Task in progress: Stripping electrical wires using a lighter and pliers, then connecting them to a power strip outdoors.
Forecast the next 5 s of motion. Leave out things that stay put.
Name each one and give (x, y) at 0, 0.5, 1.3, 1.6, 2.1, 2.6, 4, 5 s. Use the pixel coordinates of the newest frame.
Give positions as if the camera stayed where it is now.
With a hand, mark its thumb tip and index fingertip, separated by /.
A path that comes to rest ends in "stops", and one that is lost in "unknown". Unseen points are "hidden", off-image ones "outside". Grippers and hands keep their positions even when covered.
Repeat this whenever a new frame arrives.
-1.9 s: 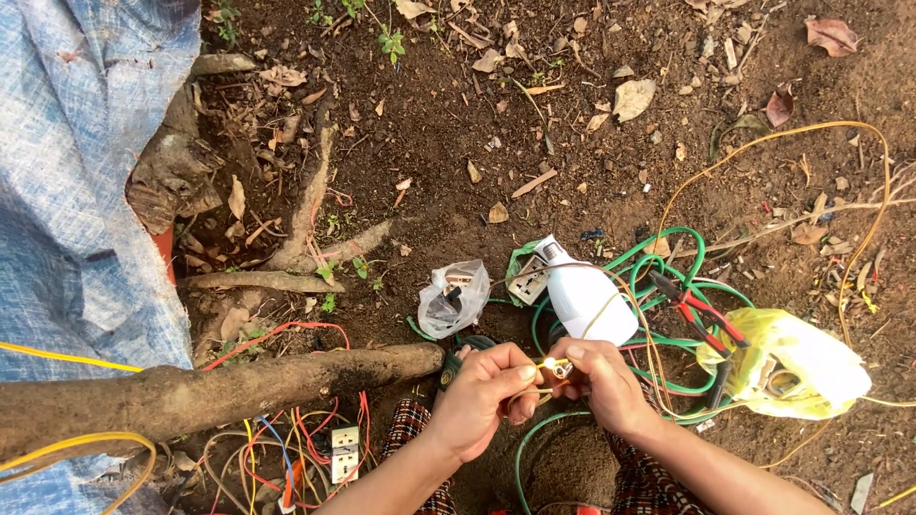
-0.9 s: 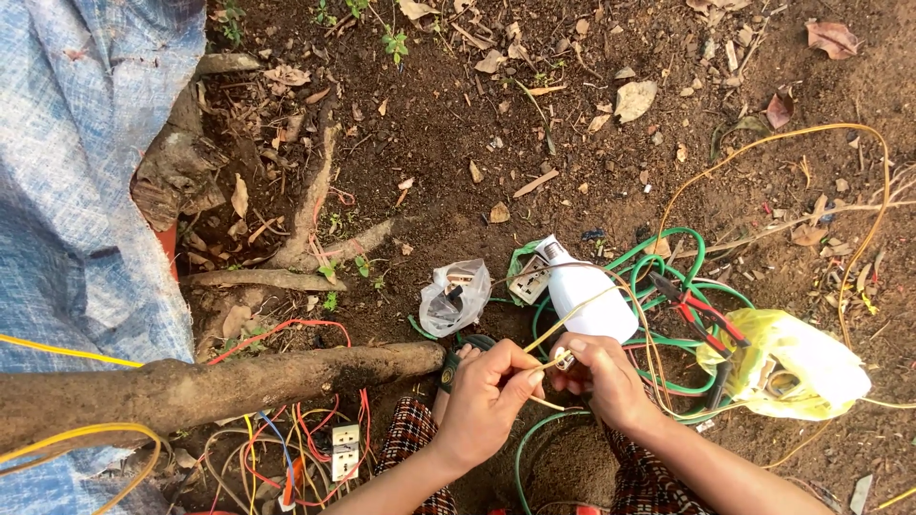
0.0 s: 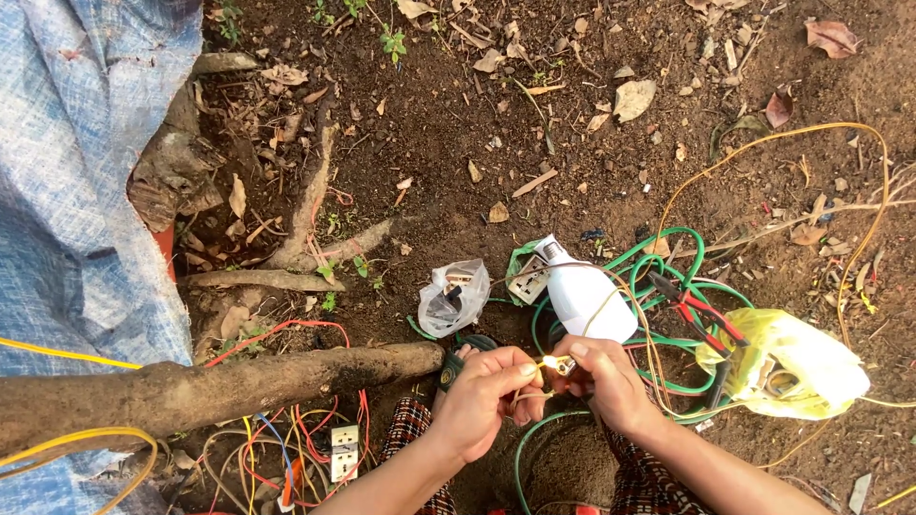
orange lighter: (565, 366) (566, 363) (682, 322) stops
red-handled pliers: (694, 306) (694, 306) (675, 303) (704, 299) (602, 370) (595, 340) (571, 395) (562, 405)
left hand: (529, 369)/(538, 380) (532, 372)/(538, 381) (517, 368)/(534, 371) (517, 363)/(528, 367) (515, 357)/(523, 360) (513, 360)/(523, 359) (535, 405)/(548, 404) (522, 407)/(532, 413)
right hand: (578, 349)/(550, 374) (580, 346)/(550, 370) (695, 312)/(698, 306) (719, 319)/(735, 307) (666, 371)/(620, 405) (584, 423)/(567, 396) (572, 393)/(562, 380) (586, 399)/(550, 377)

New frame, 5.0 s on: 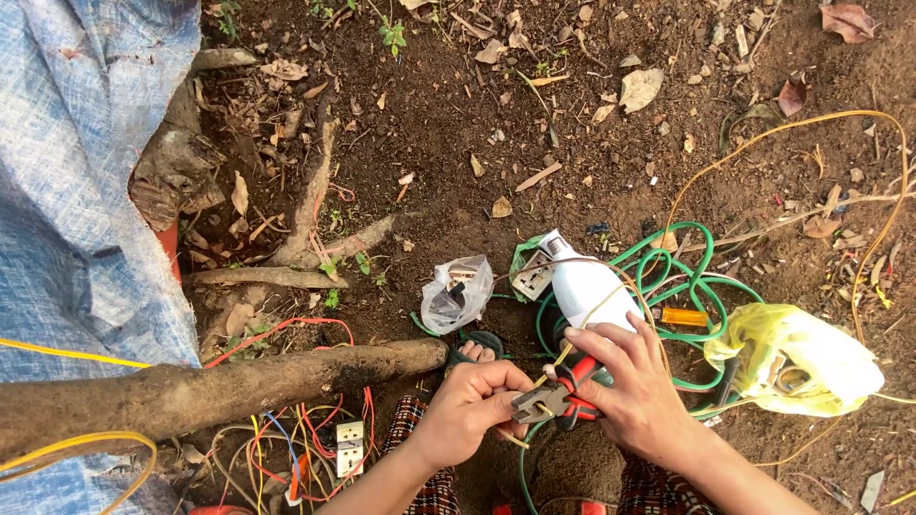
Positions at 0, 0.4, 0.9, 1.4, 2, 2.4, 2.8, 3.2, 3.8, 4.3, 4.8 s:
yellow electrical wire: (538, 381) (538, 375) (531, 367) (535, 370) (536, 368) (539, 379) (489, 442) (492, 450) (529, 372) (528, 364) (533, 353)
red-handled pliers: (564, 399) (570, 400) (566, 394) (564, 393) (563, 386) (559, 399) (557, 414) (560, 413) (561, 404) (558, 393) (740, 269)
left hand: (525, 401)/(535, 406) (532, 406)/(541, 405) (537, 403)/(537, 405) (525, 399)/(536, 404) (506, 384)/(522, 395) (517, 396)/(519, 415) (514, 413)/(517, 428) (517, 419)/(523, 431) (536, 432)/(525, 427) (553, 410)/(523, 426) (512, 362)/(541, 352)
right hand: (591, 392)/(553, 370) (589, 395)/(576, 384) (590, 396)/(554, 366) (604, 409)/(551, 371) (599, 413)/(553, 371) (606, 418)/(546, 378) (592, 417)/(544, 376) (568, 412)/(554, 381) (575, 410)/(555, 391) (569, 416)/(532, 384) (719, 301)/(725, 274)

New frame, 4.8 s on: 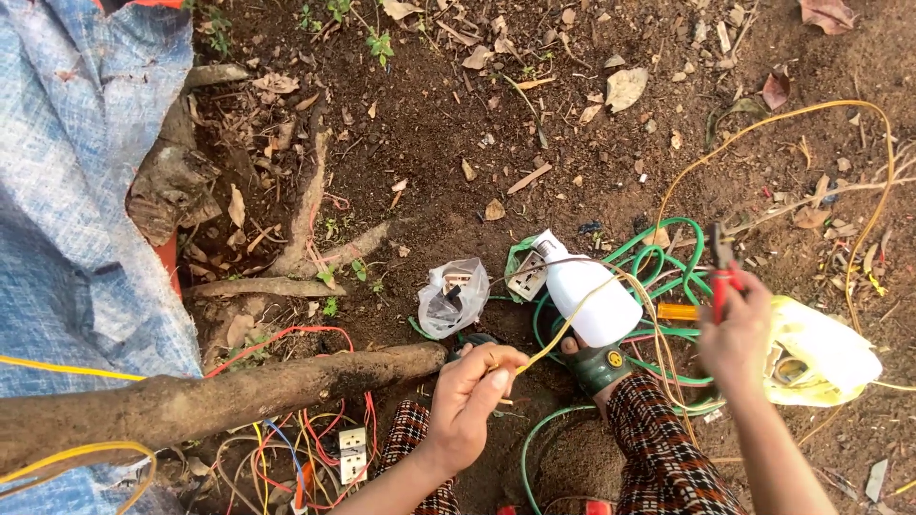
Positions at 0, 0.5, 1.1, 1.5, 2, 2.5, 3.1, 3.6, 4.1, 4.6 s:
yellow electrical wire: (521, 368) (508, 376) (435, 464) (434, 455) outside (484, 474) outside outside outside outside
red-handled pliers: (724, 278) (729, 278) (710, 296) stops
left hand: (500, 377)/(528, 366) (487, 349)/(512, 335) (365, 401)/(387, 370) (418, 413)/(398, 384) (454, 470)/(442, 442) (487, 455)/(506, 448) outside outside outside outside
right hand: (706, 309)/(711, 282) (711, 308)/(726, 285) (674, 307)/(681, 274) (539, 454)/(522, 424) outside (524, 507)/(507, 498) outside outside outside outside

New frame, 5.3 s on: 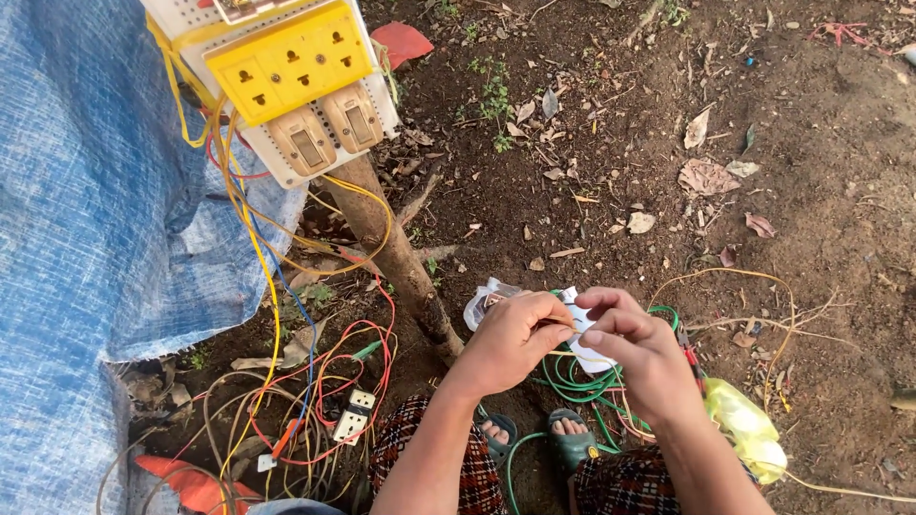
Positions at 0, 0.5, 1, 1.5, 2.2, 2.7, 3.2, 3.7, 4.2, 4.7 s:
yellow electrical wire: (570, 340) (553, 337) (564, 333) (590, 326) (579, 335) (563, 344) (574, 341) (557, 346) (575, 333) (556, 344)
left hand: (563, 334)/(565, 332) (556, 319)/(560, 326) (562, 331)/(564, 341) (585, 325)/(594, 339) (567, 331)/(572, 345) (561, 328)/(567, 331) (566, 341)/(568, 341) (563, 320)/(567, 324) (565, 333)/(567, 331) (562, 315)/(566, 330)
right hand: (587, 340)/(589, 352) (572, 321)/(585, 304) (590, 328)/(582, 330) (599, 319)/(597, 327) (588, 331)/(588, 332) (609, 329)/(616, 306) (581, 347)/(587, 344) (608, 323)/(628, 299) (586, 341)/(585, 341) (606, 315)/(627, 294)

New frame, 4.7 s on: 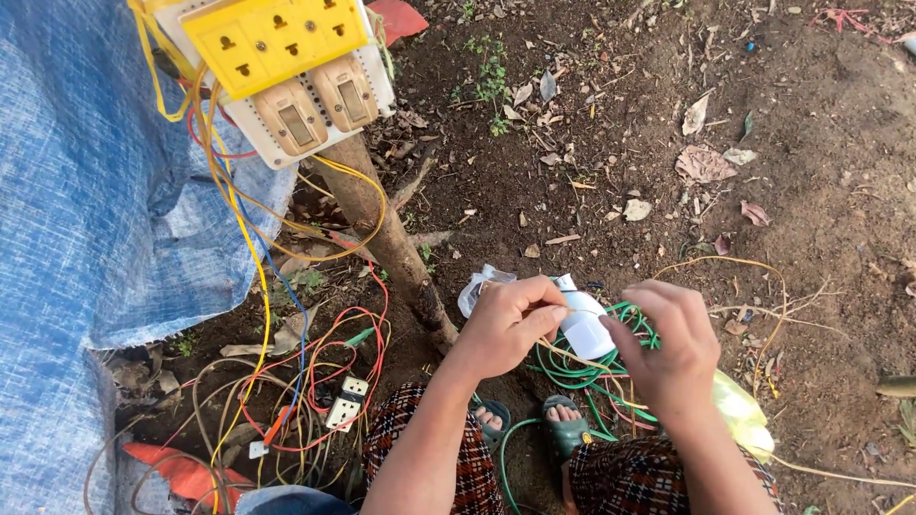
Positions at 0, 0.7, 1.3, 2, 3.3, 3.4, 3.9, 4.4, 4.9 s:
yellow electrical wire: (555, 340) (575, 321) (557, 340) (582, 317) (589, 329) (591, 329) (586, 318) (594, 325) (600, 322)
left hand: (562, 311)/(566, 326) (566, 316)/(564, 317) (560, 308)/(562, 324) (571, 308)/(571, 314) (583, 325)/(584, 330) (585, 327)/(586, 331) (579, 298)/(582, 304) (587, 323)/(587, 328) (593, 318)/(588, 320)
right hand: (605, 311)/(627, 291) (593, 324)/(595, 334) (586, 312)/(599, 306) (595, 318)/(595, 330) (590, 328)/(595, 320) (591, 331)/(598, 326) (618, 325)/(627, 306) (605, 325)/(605, 324) (616, 329)/(620, 337)

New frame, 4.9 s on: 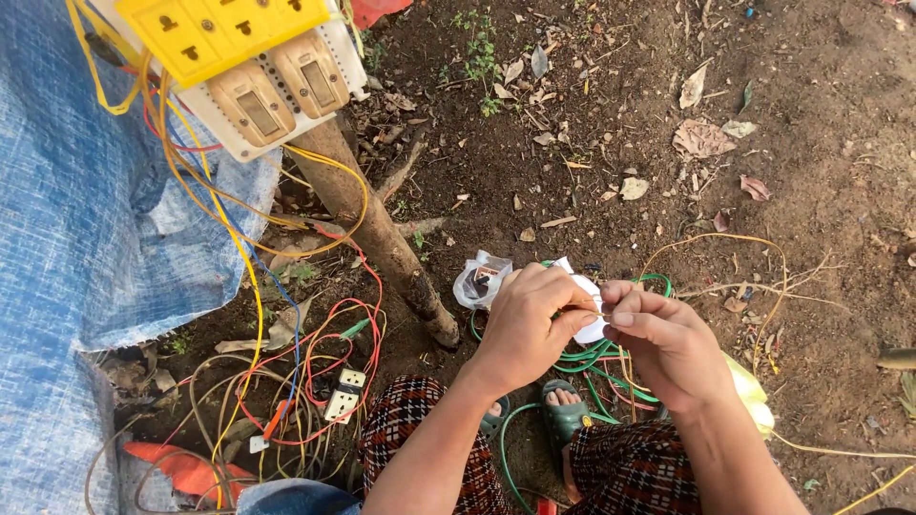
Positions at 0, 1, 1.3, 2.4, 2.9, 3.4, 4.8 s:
yellow electrical wire: (601, 315) (548, 276) (540, 285) (541, 296) (508, 302) (421, 329) (407, 194)
left hand: (594, 310)/(588, 312) (562, 285)/(540, 255) (543, 270)/(542, 267) (526, 284)/(530, 275) (509, 316)/(507, 297) (416, 341)/(428, 333) (406, 200)/(398, 187)
right hand: (617, 321)/(623, 329) (551, 298)/(554, 303) (543, 300)/(544, 307) (571, 293)/(543, 303) (526, 310)/(511, 314) (445, 344)/(437, 337) (400, 177)/(390, 170)

